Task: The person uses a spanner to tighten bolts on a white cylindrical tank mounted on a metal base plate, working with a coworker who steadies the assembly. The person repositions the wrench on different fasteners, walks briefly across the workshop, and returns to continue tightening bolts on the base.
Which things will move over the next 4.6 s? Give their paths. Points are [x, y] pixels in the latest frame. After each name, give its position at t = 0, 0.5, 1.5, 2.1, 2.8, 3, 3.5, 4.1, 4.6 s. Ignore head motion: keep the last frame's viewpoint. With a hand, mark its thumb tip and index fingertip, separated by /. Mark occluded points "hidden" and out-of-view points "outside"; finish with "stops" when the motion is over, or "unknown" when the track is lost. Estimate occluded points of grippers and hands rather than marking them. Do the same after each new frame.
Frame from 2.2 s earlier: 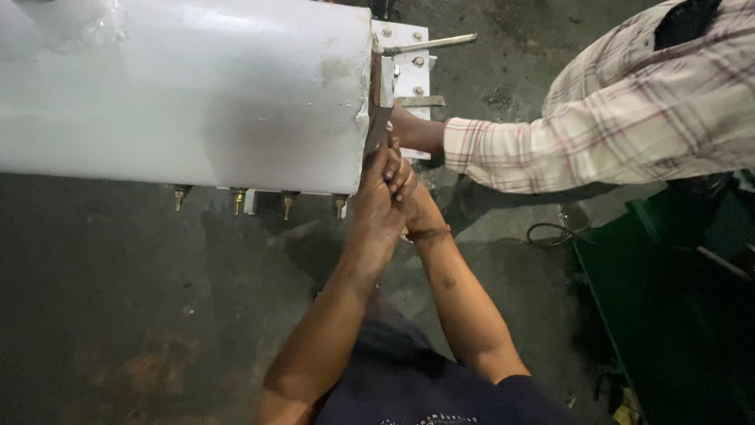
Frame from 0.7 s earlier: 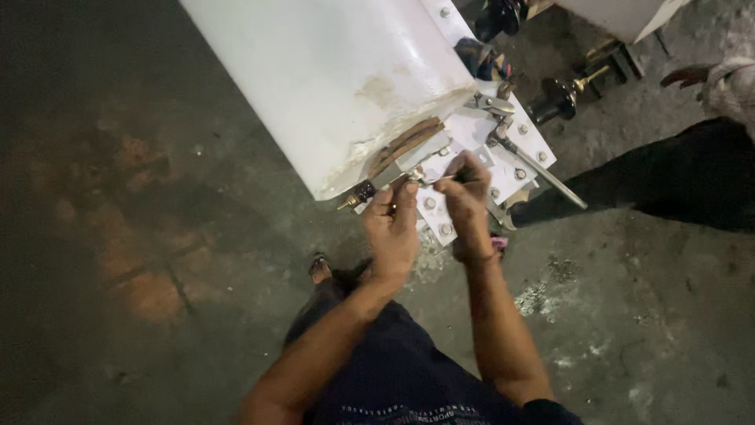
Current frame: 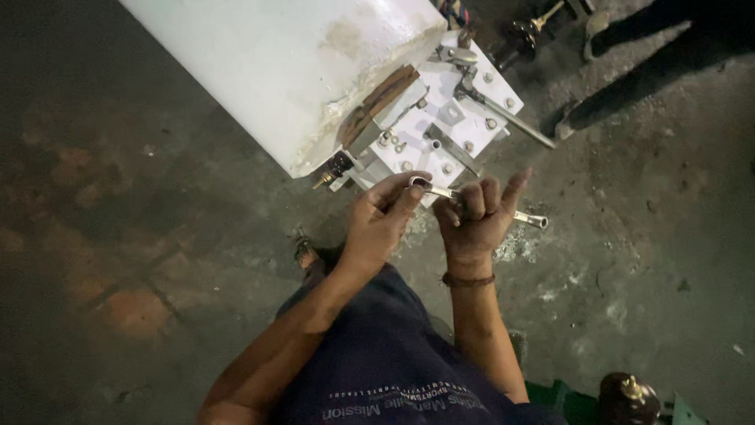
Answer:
long silver ring spanner: [478, 202] [455, 165] [403, 131] [398, 133] [451, 123] [462, 155] [526, 113] [413, 171] [380, 143]
left hand: [415, 189]/[427, 182] [382, 190]/[397, 198] [354, 142]/[350, 135] [360, 140]/[356, 142] [361, 137]/[372, 143] [362, 125]/[377, 124] [380, 150]/[401, 144] [384, 150]/[381, 145] [340, 142]/[335, 138]
right hand: [528, 174]/[491, 210] [476, 124]/[449, 148] [409, 78]/[414, 128] [407, 108]/[391, 128] [428, 101]/[426, 136] [455, 143]/[440, 156] [553, 97]/[514, 132] [402, 177]/[406, 173] [376, 141]/[384, 148]

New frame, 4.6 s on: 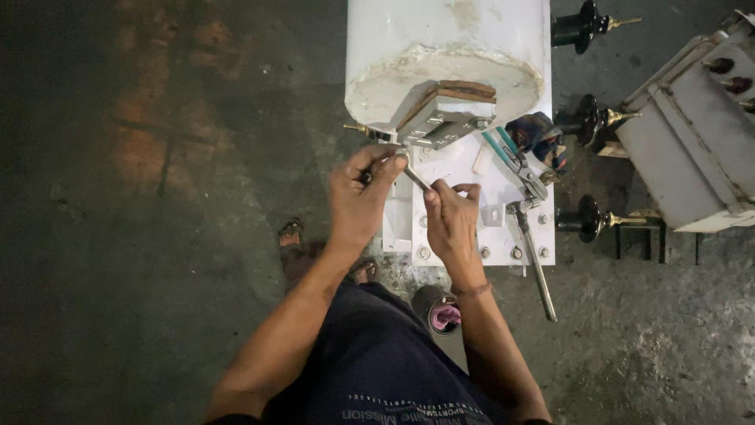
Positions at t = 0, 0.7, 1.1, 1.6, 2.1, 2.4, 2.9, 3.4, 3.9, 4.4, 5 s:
long silver ring spanner: [429, 191] [418, 192] [422, 185] [472, 193] [439, 192] [301, 165] [443, 185] [459, 187] [468, 185] [491, 207] [462, 227]
left hand: [403, 161]/[401, 157] [394, 166]/[390, 157] [393, 168]/[386, 163] [387, 173]/[385, 168] [352, 173]/[350, 193] [312, 165]/[313, 176] [385, 181]/[380, 186] [396, 170]/[396, 178] [392, 167]/[393, 175] [399, 175]/[398, 179] [389, 170]/[397, 175]
right hand: [428, 189]/[428, 201] [406, 186]/[404, 193] [408, 198]/[411, 198] [498, 205]/[503, 207] [576, 223]/[510, 188] [222, 217]/[240, 145] [425, 201]/[438, 202] [435, 191]/[472, 198] [454, 187]/[493, 196] [474, 206]/[510, 223] [456, 224]/[468, 239]

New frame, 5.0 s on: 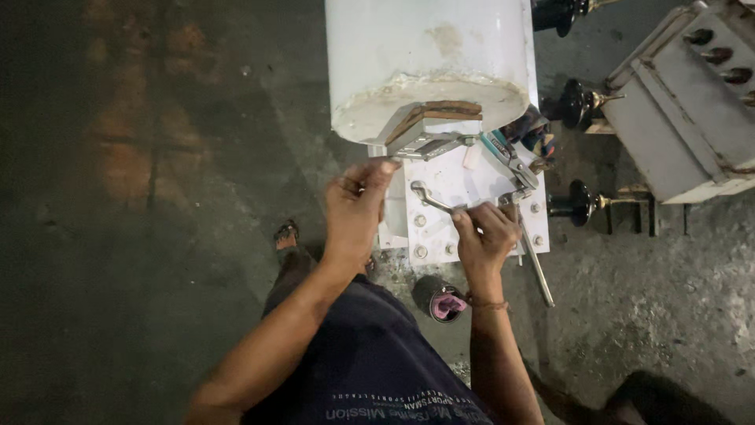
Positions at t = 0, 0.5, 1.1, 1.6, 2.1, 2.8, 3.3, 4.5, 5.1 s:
long silver ring spanner: [462, 214] [439, 234] [419, 187] [373, 184] [477, 181] [413, 193] [441, 190] [440, 231] [439, 203]
left hand: [390, 167]/[398, 171] [335, 156]/[347, 151] [380, 172]/[372, 155] [333, 164]/[325, 163] [332, 173]/[325, 170] [347, 194]/[347, 187] [386, 168]/[386, 173] [370, 170]/[376, 178] [360, 158]/[377, 190]
right hand: [457, 211]/[470, 225] [444, 240]/[449, 253] [412, 186]/[427, 198] [391, 197]/[403, 193] [525, 185]/[461, 165] [372, 213]/[402, 217] [421, 207]/[455, 219] [426, 262]/[442, 274] [413, 242]/[446, 254]

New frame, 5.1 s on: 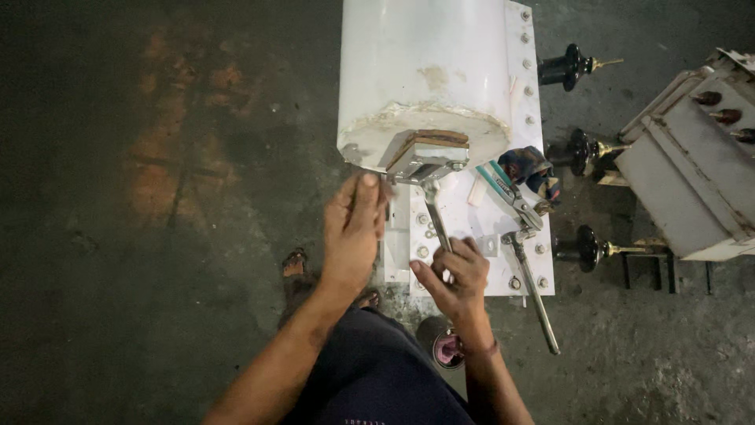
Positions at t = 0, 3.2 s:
long silver ring spanner: [439, 229] [404, 197]
left hand: [366, 179]/[379, 209] [391, 179]/[391, 194]
right hand: [413, 264]/[444, 278] [442, 247]/[447, 234]

